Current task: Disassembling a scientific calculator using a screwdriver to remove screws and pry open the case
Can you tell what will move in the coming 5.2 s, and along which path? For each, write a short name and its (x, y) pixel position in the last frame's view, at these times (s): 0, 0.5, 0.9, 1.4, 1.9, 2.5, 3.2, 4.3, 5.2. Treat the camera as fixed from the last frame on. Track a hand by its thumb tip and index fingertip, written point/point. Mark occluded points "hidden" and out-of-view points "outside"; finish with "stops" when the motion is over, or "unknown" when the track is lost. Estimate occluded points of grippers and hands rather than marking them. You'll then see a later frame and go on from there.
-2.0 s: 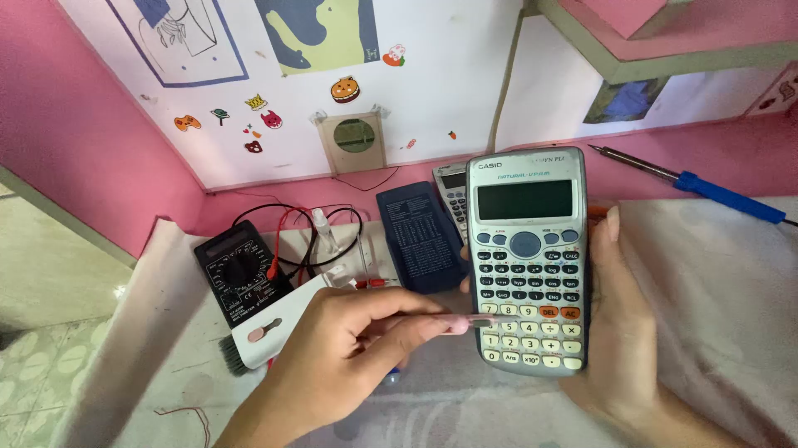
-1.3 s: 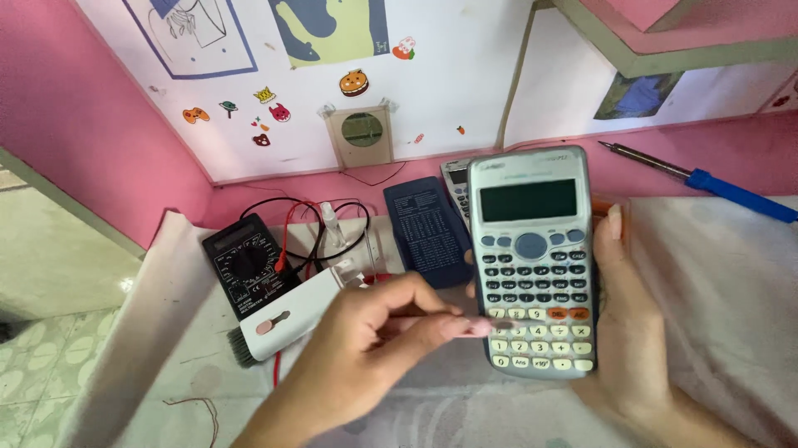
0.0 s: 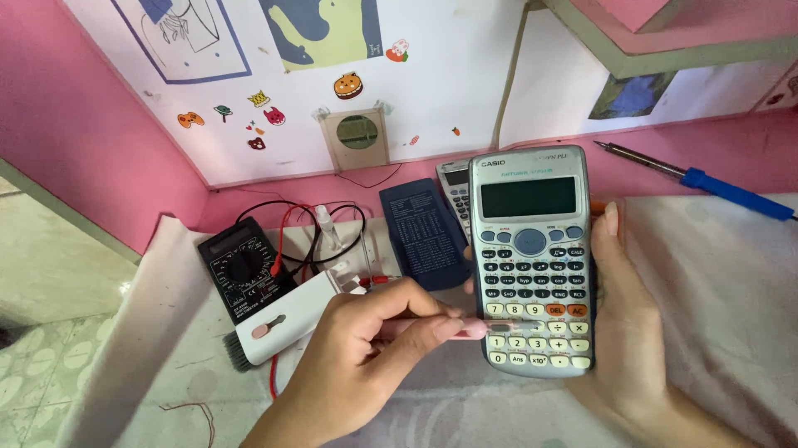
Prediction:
silver Casio scientific calculator: (532, 261) (534, 259) (536, 258) (550, 248) (554, 248) (551, 248) (542, 259) (542, 256) (510, 291)
pink cleaning pen: (449, 329) (450, 330) (451, 329) (442, 322) (429, 320) (417, 322) (427, 336) (412, 286) (389, 264)
left hand: (454, 327)/(455, 338) (454, 325)/(455, 339) (452, 325)/(446, 341) (443, 314)/(449, 329) (433, 308)/(424, 334) (421, 312)/(418, 327) (431, 334)/(431, 336) (396, 278)/(388, 306) (377, 263)/(389, 263)
right hand: (610, 210)/(491, 223) (613, 210)/(490, 224) (615, 212)/(498, 217) (631, 200)/(506, 212) (637, 198)/(503, 207) (628, 196)/(497, 212) (600, 198)/(485, 231) (616, 199)/(524, 194) (587, 227)/(487, 220)

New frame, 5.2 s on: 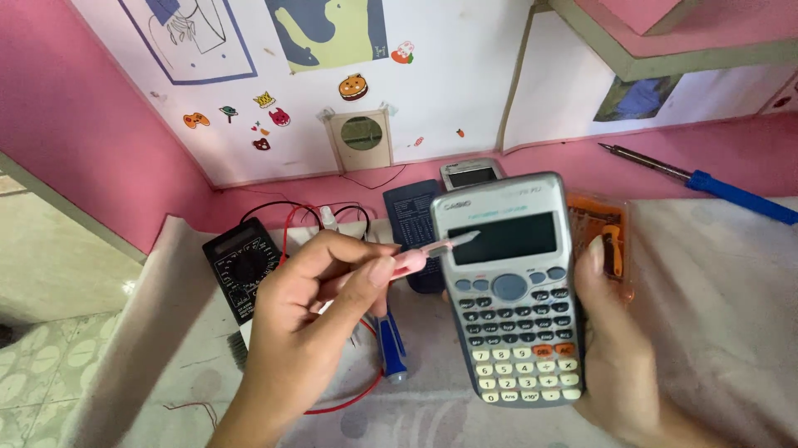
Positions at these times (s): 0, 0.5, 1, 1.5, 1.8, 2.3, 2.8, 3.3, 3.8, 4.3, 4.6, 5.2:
silver Casio scientific calculator: (512, 294) (495, 304) (490, 309) (488, 307) (490, 302) (494, 300) (486, 311) (483, 311) (492, 308) (492, 300) (506, 282) (505, 288)
pink cleaning pen: (394, 268) (401, 269) (414, 278) (404, 279) (394, 275) (389, 281) (400, 287) (421, 293) (377, 287) (399, 285) (295, 251) (164, 293)
left hand: (382, 266)/(393, 266) (395, 272)/(396, 279) (412, 282)/(415, 296) (403, 278)/(414, 287) (393, 271)/(404, 280) (393, 280)/(405, 282) (409, 283)/(413, 294) (430, 291)/(433, 302) (386, 286)/(388, 297) (401, 281)/(405, 291) (293, 259)/(298, 244) (175, 308)/(167, 298)
right hand: (589, 231)/(490, 223) (562, 253)/(480, 237) (550, 259)/(472, 257) (547, 255)/(472, 249) (551, 251)/(473, 245) (560, 254)/(482, 243) (550, 259)/(468, 252) (542, 266)/(464, 261) (560, 259)/(446, 278) (557, 251)/(448, 268) (567, 234)/(464, 251) (552, 236)/(470, 242)

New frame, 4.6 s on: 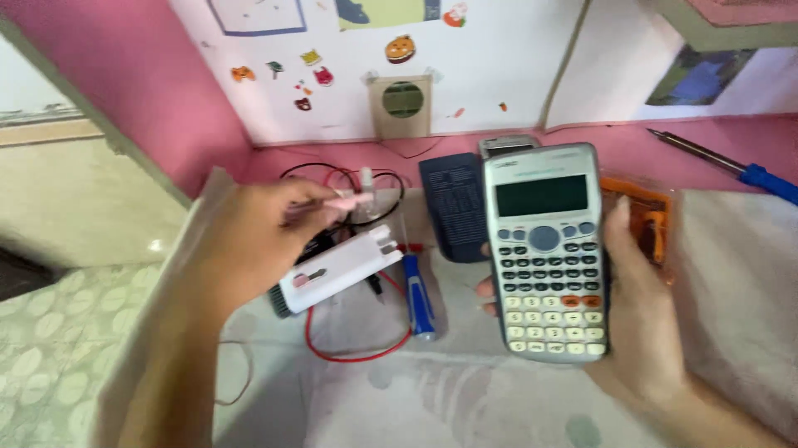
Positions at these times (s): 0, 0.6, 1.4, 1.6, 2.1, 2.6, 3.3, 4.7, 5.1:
silver Casio scientific calculator: (546, 254) (532, 264) (495, 277) hidden hidden (480, 268) (489, 249) (530, 266) (521, 267)
pink cleaning pen: (342, 203) (225, 232) (213, 251) stops
white cleaning brush: (337, 271) (337, 271) (338, 183) (396, 213) (441, 254) (452, 260) (419, 234) (411, 246) (388, 234)
left hand: (338, 211)/(342, 199) (226, 248)/(219, 238) (354, 236)/(324, 166) (435, 254)/(379, 190) (483, 305)/(441, 219) (504, 293)/(476, 247) (440, 240)/(417, 229) (431, 262)/(424, 228) (424, 256)/(402, 208)
right hand: (620, 207)/(504, 221) (605, 207)/(513, 211) (567, 227)/(476, 218) (496, 129)/(381, 142) (488, 174)/(387, 169) (540, 125)/(430, 137) (532, 158)/(468, 127) (567, 260)/(531, 214) (581, 253)/(530, 212)

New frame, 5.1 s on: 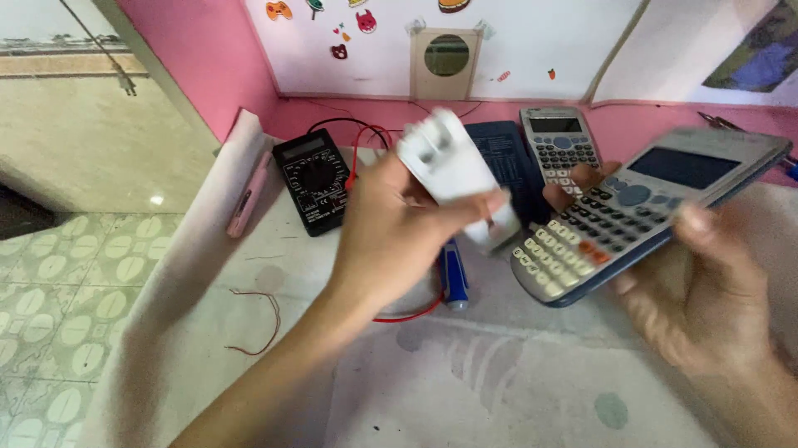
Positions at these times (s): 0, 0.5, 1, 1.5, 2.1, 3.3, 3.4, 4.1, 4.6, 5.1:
silver Casio scientific calculator: (633, 214) (621, 218) (611, 229) (783, 196) outside outside outside outside outside outside
silver Casio scientific calculator: (562, 152) (562, 152) (562, 152) (562, 152) (562, 152) (578, 156) (571, 158) (628, 168) stops
dark blue calculator slide cover: (509, 168) (509, 168) (509, 168) (509, 168) (509, 168) (509, 168) (509, 168) (498, 165) (522, 177) (579, 223)
white cleaning brush: (458, 180) (487, 186) (326, 143) (339, 255) (339, 250) (324, 242) stops
left hand: (500, 204)/(469, 156) (507, 191)/(485, 163) (354, 107)/(351, 110) (372, 260)/(342, 201) (329, 282)/(349, 233) (505, 252)/(507, 223) (513, 285)/(524, 239) (459, 227)/(524, 172) (521, 212)/(509, 184) (537, 245)/(519, 201)
right hand: (679, 212)/(607, 171) (641, 232)/(621, 190) (653, 198)/(573, 160) (788, 143)/(752, 145) outside (564, 205)/(554, 188) (558, 210)/(547, 189) (773, 225)/outside outside outside

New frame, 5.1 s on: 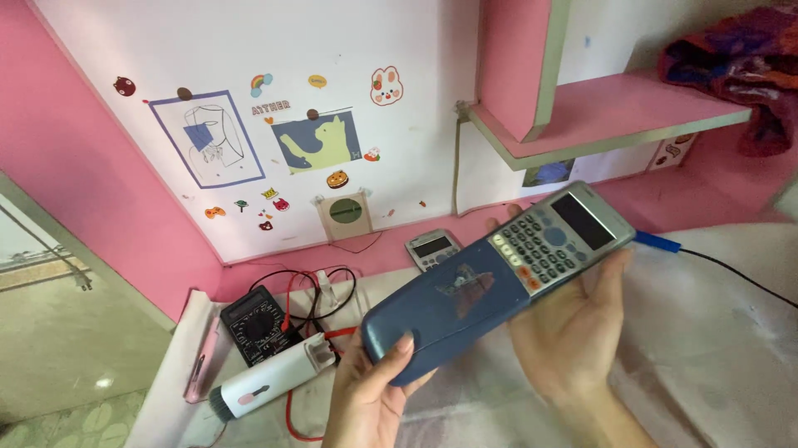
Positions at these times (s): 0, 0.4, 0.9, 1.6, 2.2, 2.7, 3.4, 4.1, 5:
silver Casio scientific calculator: (539, 251) (495, 234) hidden hidden hidden (596, 244) (554, 262) (422, 294) (389, 302)
silver Casio scientific calculator: (434, 250) (434, 250) (434, 250) (434, 250) (434, 250) (434, 250) (434, 250) (460, 271) (412, 276)
dark blue calculator slide cover: (446, 311) (449, 305) (442, 297) (648, 297) (575, 293) (545, 315) (509, 333) (444, 340) hidden
left hand: (405, 340)/(397, 309) (414, 350)/(396, 315) (413, 342)/(410, 320) (416, 344)/(410, 321) (534, 362)/(489, 293) (537, 387)/(516, 283) (475, 315)/(539, 300) (406, 271)/(423, 287) (364, 249)/(392, 264)
right hand: (627, 245)/(550, 201) (536, 286)/(443, 242) (467, 304)/(438, 297) (643, 275)/(651, 266) (581, 292)/(567, 271) (652, 225)/(656, 249) (589, 234)/(580, 247) (465, 237)/(448, 232) (406, 333)/(449, 254)

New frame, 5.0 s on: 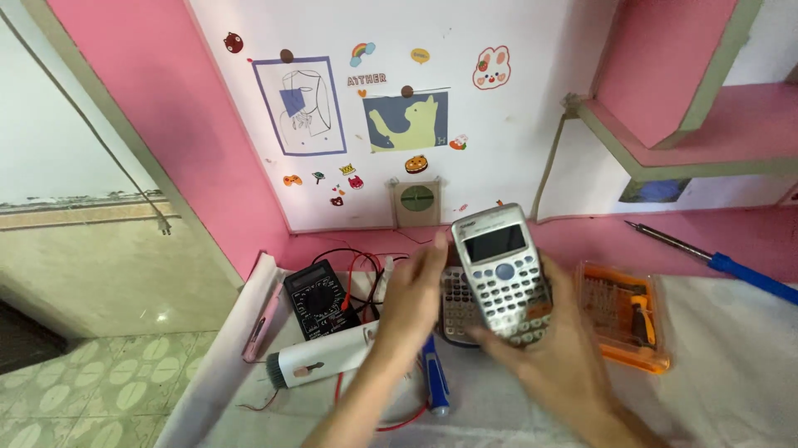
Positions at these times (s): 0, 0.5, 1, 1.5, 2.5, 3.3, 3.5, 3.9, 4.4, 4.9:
silver Casio scientific calculator: (505, 276) (492, 312) (518, 292) (502, 302) (486, 368) (488, 367) (498, 363) (506, 365) (513, 374) (516, 376)
blue and gray screwdriver: (434, 371) (434, 371) (437, 365) (357, 267) (339, 290) (352, 299) (354, 289) (361, 298) (391, 305) (393, 304)
left hand: (443, 237)/(466, 258) (425, 271)/(434, 267) (415, 348)/(441, 346) (382, 274)/(373, 255) (368, 294)/(367, 287) (391, 306)/(383, 294) (390, 297)/(400, 286) (397, 303)/(343, 228) (376, 305)/(397, 264) (395, 299)/(393, 284)
right hand: (473, 336)/(533, 258) (492, 303)/(459, 271) (502, 309)/(477, 291) (487, 321)/(478, 291) (476, 337)/(460, 310) (476, 334)/(460, 321) (479, 329)/(469, 315) (483, 322)/(466, 313) (477, 336)/(468, 338) (478, 337)/(466, 347)

